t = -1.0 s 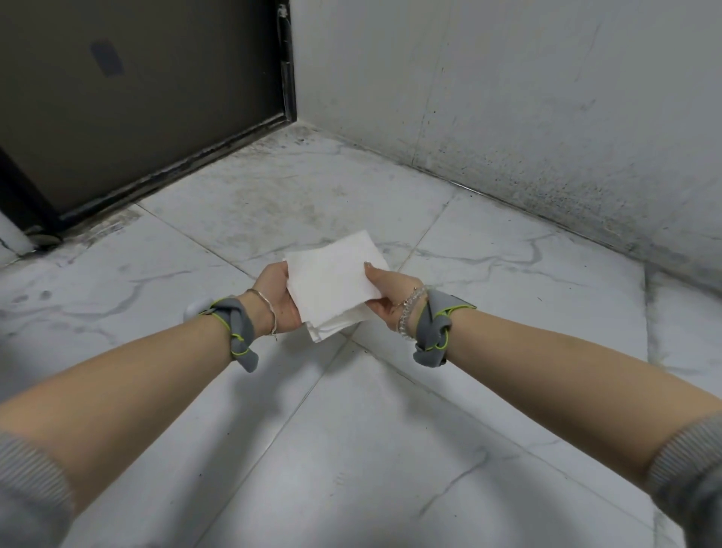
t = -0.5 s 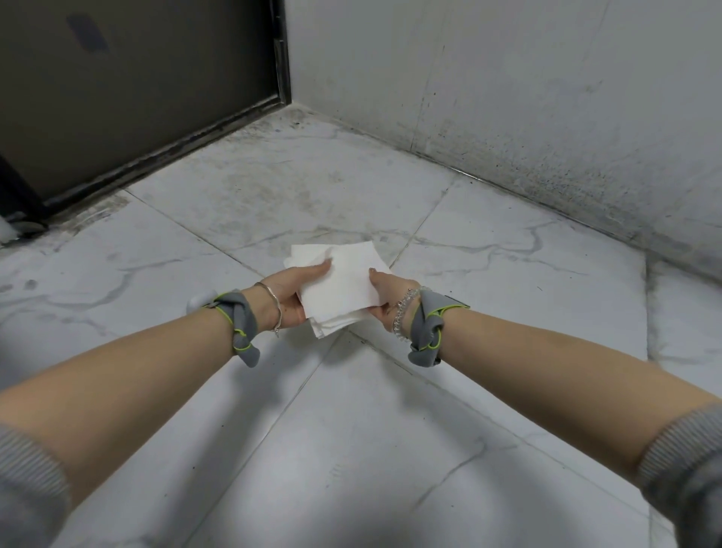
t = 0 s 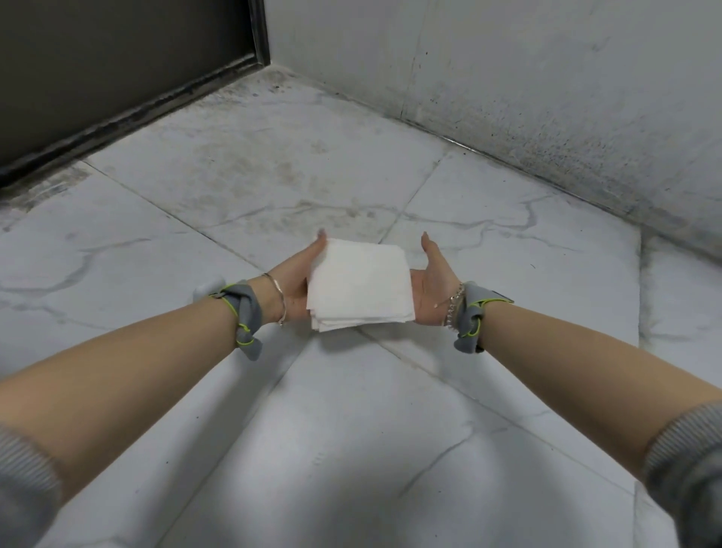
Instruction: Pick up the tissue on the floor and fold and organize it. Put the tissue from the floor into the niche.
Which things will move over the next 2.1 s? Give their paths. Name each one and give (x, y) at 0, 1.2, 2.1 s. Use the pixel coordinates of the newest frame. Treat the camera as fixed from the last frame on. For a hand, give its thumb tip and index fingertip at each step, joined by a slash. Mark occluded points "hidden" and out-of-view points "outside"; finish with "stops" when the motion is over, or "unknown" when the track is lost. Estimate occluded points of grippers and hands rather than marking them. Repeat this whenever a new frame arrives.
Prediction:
stack of white tissues: (360, 284) outside hidden
left hand: (330, 233)/(358, 264) outside unknown
right hand: (421, 234)/(373, 274) outside unknown

